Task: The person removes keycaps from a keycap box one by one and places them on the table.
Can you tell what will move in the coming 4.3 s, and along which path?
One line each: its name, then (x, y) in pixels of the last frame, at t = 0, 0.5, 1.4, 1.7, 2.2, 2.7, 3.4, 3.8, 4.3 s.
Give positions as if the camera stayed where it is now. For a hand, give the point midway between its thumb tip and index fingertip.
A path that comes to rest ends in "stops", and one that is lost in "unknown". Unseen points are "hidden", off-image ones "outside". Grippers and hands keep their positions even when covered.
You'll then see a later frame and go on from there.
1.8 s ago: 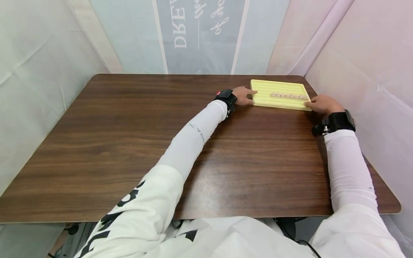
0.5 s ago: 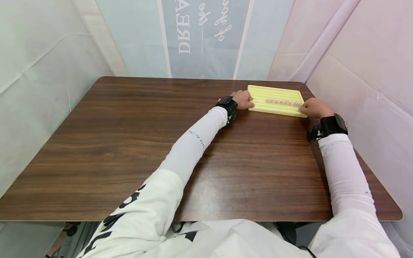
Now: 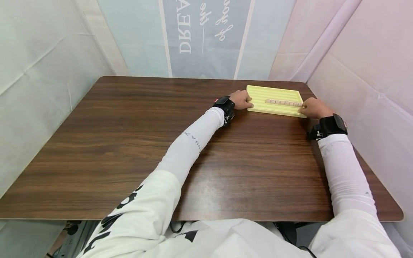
yellow grooved keycap box: (275, 101) (269, 100) (264, 101) (261, 102) (259, 102) (260, 102) (257, 102) stops
left hand: (252, 104) (245, 104) (241, 104) (238, 105) (236, 107) (235, 109) (238, 105) stops
right hand: (308, 111) (302, 111) (295, 112) (293, 112) (292, 112) (292, 112) (291, 112) stops

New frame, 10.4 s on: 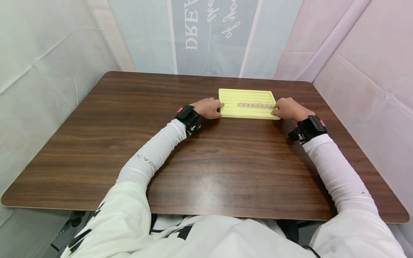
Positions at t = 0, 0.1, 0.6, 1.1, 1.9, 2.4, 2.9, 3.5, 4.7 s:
yellow grooved keycap box: (247, 104) (247, 104) (243, 104) (242, 105) (236, 106) (235, 106) (234, 107) (230, 109) (225, 111)
left hand: (226, 109) (226, 109) (221, 112) (220, 113) (215, 114) (213, 115) (212, 116) (209, 118) (202, 121)
right hand: (281, 112) (280, 112) (276, 113) (275, 113) (270, 115) (269, 115) (266, 116) (263, 118) (256, 120)

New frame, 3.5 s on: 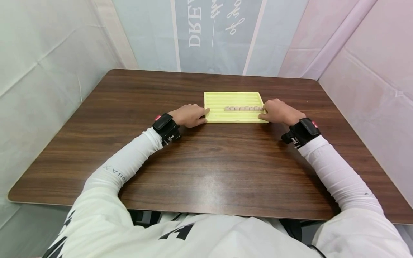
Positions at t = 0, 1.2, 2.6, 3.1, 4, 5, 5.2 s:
yellow grooved keycap box: (234, 108) (228, 109) (222, 112) stops
left hand: (212, 116) (205, 119) (196, 121) (198, 113) (189, 96) (192, 91) (195, 94)
right hand: (267, 116) (260, 119) (252, 122) stops

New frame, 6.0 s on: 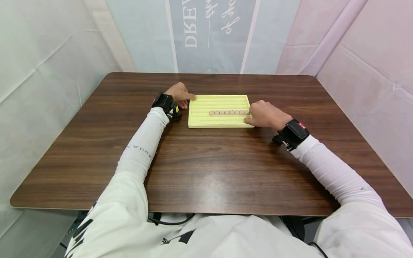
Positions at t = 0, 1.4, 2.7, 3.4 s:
right hand: (252, 119) (252, 119) (250, 106) (247, 111)

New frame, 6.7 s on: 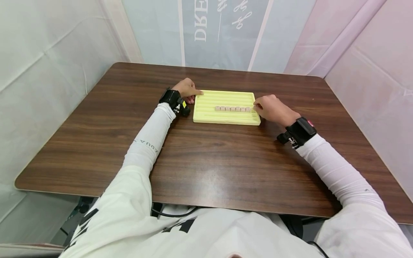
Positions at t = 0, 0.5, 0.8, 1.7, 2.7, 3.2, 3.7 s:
small pale pink keycap: (254, 108) (254, 108) (254, 108) (257, 107) (230, 105) (211, 112) (199, 119)
right hand: (261, 110) (260, 110) (257, 108) (259, 109) (231, 108) (212, 113) (201, 120)

